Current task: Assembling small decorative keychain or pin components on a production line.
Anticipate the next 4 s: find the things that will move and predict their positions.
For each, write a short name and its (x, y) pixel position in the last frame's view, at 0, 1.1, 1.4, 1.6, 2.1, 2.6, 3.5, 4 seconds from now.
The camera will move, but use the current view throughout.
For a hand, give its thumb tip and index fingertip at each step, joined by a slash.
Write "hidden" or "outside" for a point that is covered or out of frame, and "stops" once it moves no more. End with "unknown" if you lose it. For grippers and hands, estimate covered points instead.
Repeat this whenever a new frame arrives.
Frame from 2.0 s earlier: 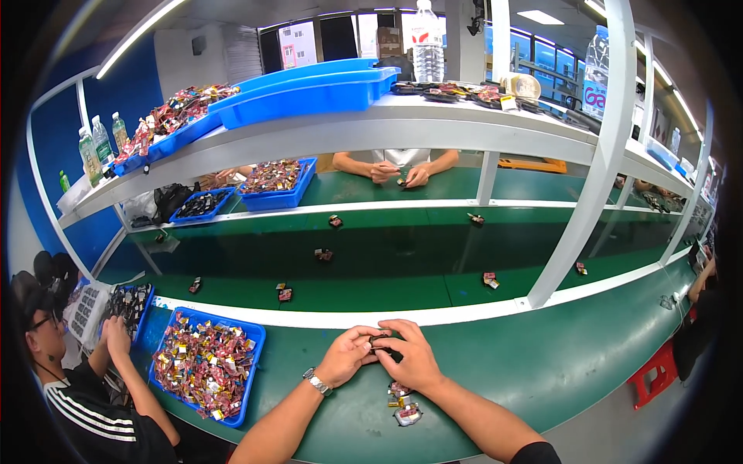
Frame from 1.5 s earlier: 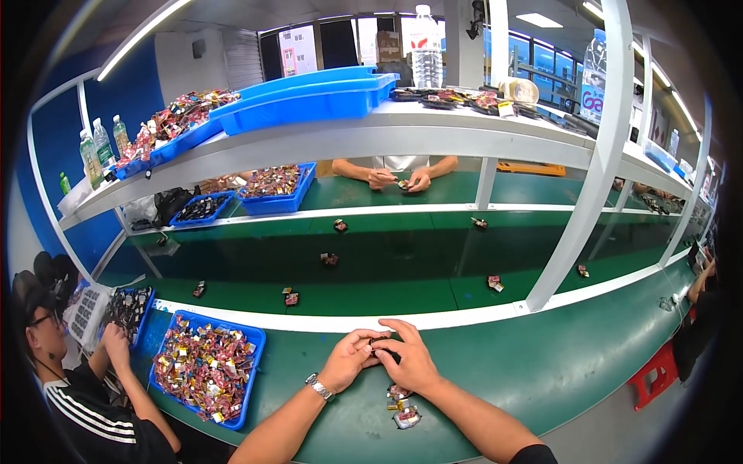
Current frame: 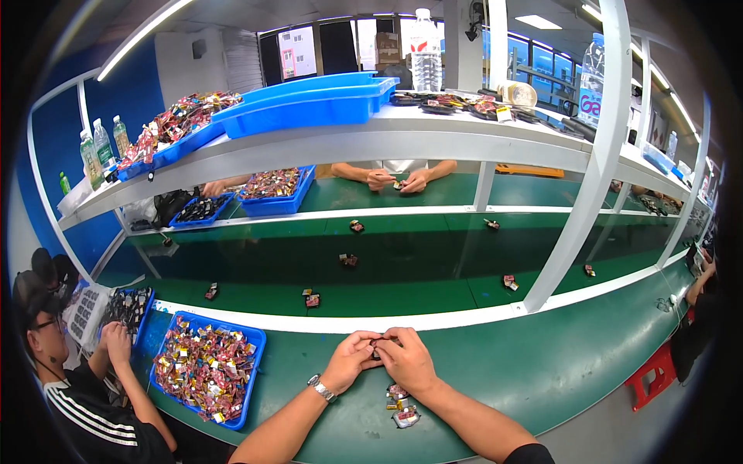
small black shell with red circuit board: (376, 348) (426, 301) stops
small black shell with red circuit board: (311, 299) (326, 298) (342, 315) (370, 348) (369, 351) (374, 352) stops
small black hand tool: hidden hidden (412, 335) hidden hidden hidden (392, 361) (385, 359)
left hand: (372, 347)/(380, 337) (337, 305)/(316, 299) (346, 323)/(339, 309) (369, 358)/(370, 337) (365, 345)/(378, 335) (367, 346)/(376, 339) (369, 355)/(376, 341) (363, 355)/(365, 342)
right hand: (380, 350)/(379, 344) (431, 298)/(436, 287) (404, 334)/(403, 322) (389, 346)/(383, 332) (387, 349)/(382, 335) (384, 361)/(383, 352) (378, 362)/(377, 355) (373, 360)/(371, 354)

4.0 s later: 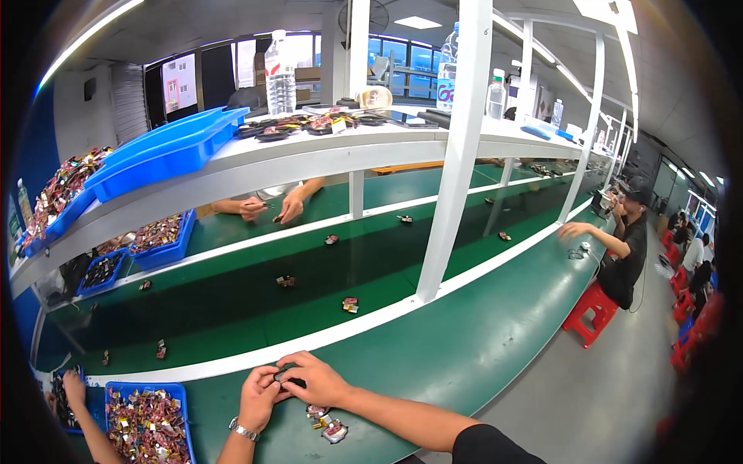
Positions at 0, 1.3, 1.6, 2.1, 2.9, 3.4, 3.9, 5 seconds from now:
small black shell with red circuit board: (282, 375) (307, 371) (315, 368) (261, 367) (245, 377) (250, 379) hidden (321, 316)
left hand: (277, 384)/(275, 370) (270, 380)/(270, 371) (269, 379)/(267, 371) (275, 378)/(275, 367) (278, 376)/(280, 366) (274, 376)/(275, 366) (303, 403)/(296, 403) (270, 368)/(283, 371)
right hand: (287, 386)/(283, 380) (281, 387)/(274, 380) (278, 386)/(273, 382) (289, 383)/(280, 374) (288, 379)/(283, 373) (283, 386)/(276, 370) (299, 318)/(305, 304) (308, 389)/(291, 359)

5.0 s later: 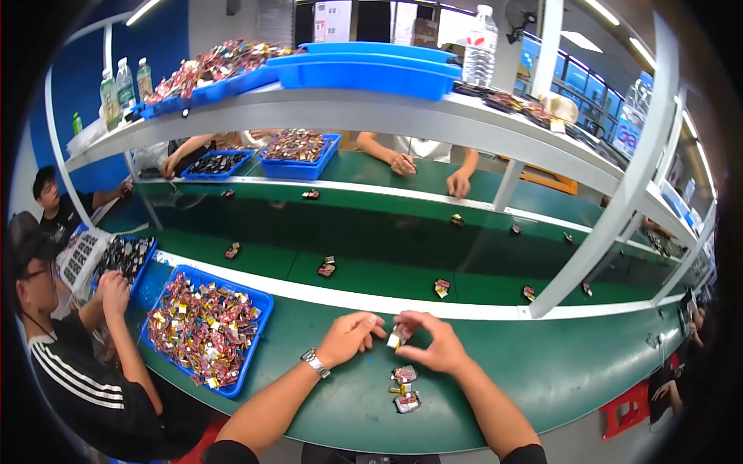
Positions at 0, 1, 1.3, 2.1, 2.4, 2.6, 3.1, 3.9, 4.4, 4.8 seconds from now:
left hand: (373, 318)/(381, 325) (378, 331)/(384, 319) (378, 334)/(385, 323) (379, 342)/(387, 328) (378, 341)/(385, 329) (377, 340)/(384, 329) (374, 340)/(383, 330) (376, 335)/(381, 325) stops
right hand: (400, 353)/(401, 318) (397, 343)/(394, 326) (395, 346)/(393, 334) (388, 351)/(388, 346) (387, 349)/(386, 342) (387, 346)/(387, 340) (385, 348)/(383, 340) (389, 341)/(389, 333) stops

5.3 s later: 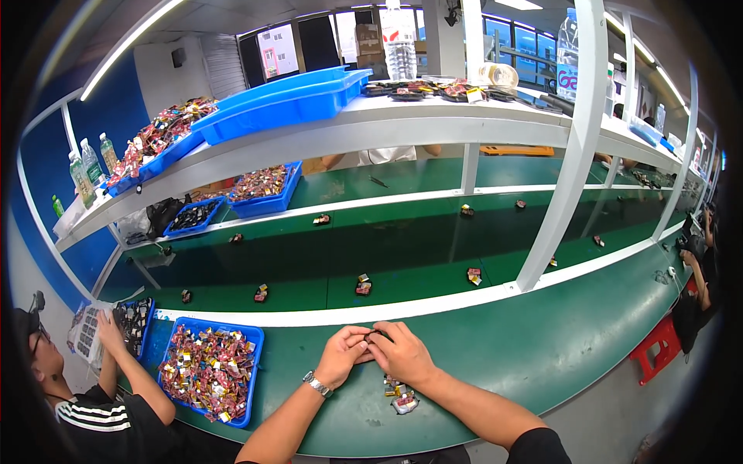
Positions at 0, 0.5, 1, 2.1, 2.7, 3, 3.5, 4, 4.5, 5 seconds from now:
small black shell with red circuit board: (371, 339) (410, 281) stops
small black shell with red circuit board: (363, 285) (363, 285) (355, 285) (358, 347) (367, 341) stops
left hand: (365, 343)/(369, 333) (357, 332)/(358, 318) (348, 326)/(350, 320) (359, 337)/(366, 326) (361, 341)/(370, 329) (366, 350)/(372, 330) (364, 346)/(372, 331) (363, 344)/(370, 332) stops
right hand: (375, 348)/(375, 339) (406, 285)/(411, 274) (368, 289)/(380, 277) (375, 346)/(366, 336) (375, 350)/(372, 342) (373, 348)/(371, 343) (373, 349)/(370, 343) (371, 349)/(366, 342) stops

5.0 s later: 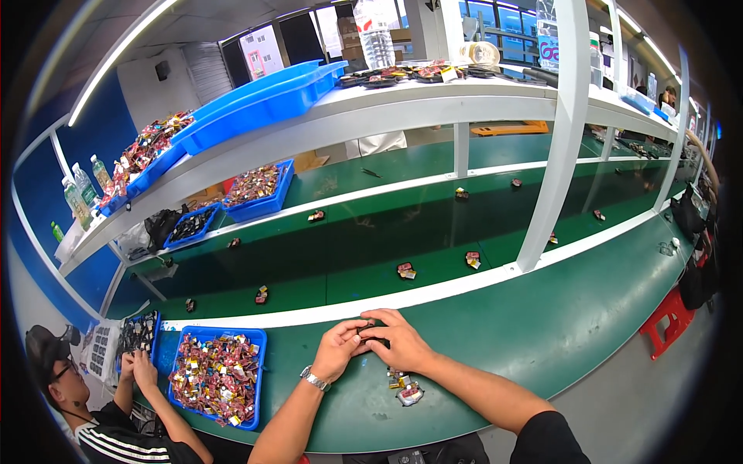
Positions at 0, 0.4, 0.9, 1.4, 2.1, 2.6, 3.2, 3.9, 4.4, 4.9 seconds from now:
small black shell with red circuit board: (366, 331) (365, 333) (366, 335) (366, 331) (352, 293) (345, 282) stops
small black shell with red circuit board: (261, 296) (261, 296) (261, 296) (261, 296) (261, 296) (261, 296) (291, 288) (357, 324) stops
left hand: (362, 336)/(366, 323) (361, 334)/(366, 321) (362, 335)/(368, 321) (363, 333)/(367, 320) (346, 320)/(346, 311) (372, 333)/(370, 323) (359, 327)/(362, 319) (353, 325)/(355, 309) (355, 330)/(362, 316) (361, 338)/(366, 319)
right hand: (370, 344)/(363, 335) (373, 337)/(368, 331) (372, 337)/(369, 331) (374, 337)/(369, 326) (351, 298)/(349, 282) (291, 295)/(270, 284) (303, 294)/(303, 278) (373, 332)/(364, 312) (372, 337)/(366, 328) (368, 336)/(368, 333)

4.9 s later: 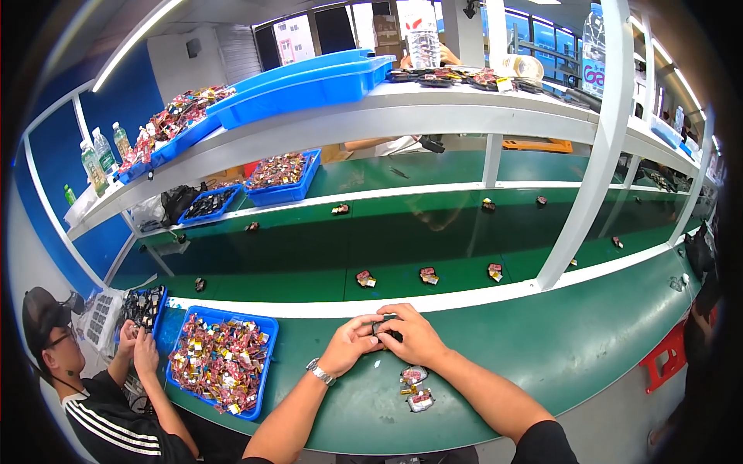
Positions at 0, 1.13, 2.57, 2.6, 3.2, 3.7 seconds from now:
small black shell with red circuit board: (378, 326) (377, 328) (374, 327) (374, 327) (369, 315) (300, 277)
left hand: (375, 337)/(382, 319) (371, 331)/(377, 320) (370, 328)/(374, 316) (370, 328)/(374, 316) (359, 317)/(363, 305) (383, 336)/(387, 329)
right hand: (383, 336)/(384, 333) (380, 338)/(375, 330) (381, 334)/(379, 328) (381, 333)/(380, 328) (371, 321)/(370, 309) (302, 283)/(301, 269)

